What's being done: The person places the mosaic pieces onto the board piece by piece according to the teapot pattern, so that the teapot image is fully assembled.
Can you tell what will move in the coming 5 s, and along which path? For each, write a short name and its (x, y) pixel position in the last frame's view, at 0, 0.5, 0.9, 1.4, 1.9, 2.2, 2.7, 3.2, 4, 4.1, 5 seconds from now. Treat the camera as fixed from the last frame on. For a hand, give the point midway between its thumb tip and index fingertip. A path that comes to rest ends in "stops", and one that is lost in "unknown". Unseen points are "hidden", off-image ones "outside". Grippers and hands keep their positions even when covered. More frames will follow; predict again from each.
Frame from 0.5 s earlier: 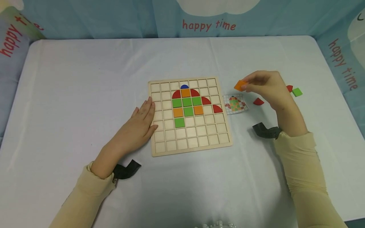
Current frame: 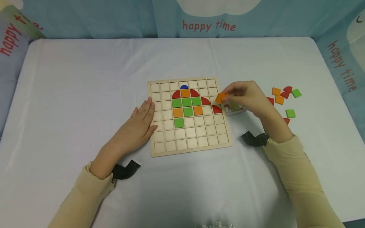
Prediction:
orange square tile: (221, 98) (199, 116) (193, 120) (190, 122) stops
right hand: (220, 97) (197, 115) (190, 120) (189, 120) (188, 120) (188, 120) (199, 118) (236, 106) (286, 108) (288, 108) (293, 111)

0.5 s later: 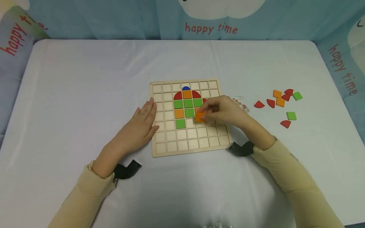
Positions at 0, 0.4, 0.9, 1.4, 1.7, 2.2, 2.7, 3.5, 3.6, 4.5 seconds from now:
orange square tile: (200, 117) (194, 121) (192, 123) stops
right hand: (198, 116) (191, 120) (191, 121) (190, 121) (190, 121) (200, 119) (237, 108) (287, 110) (289, 110) (294, 114)

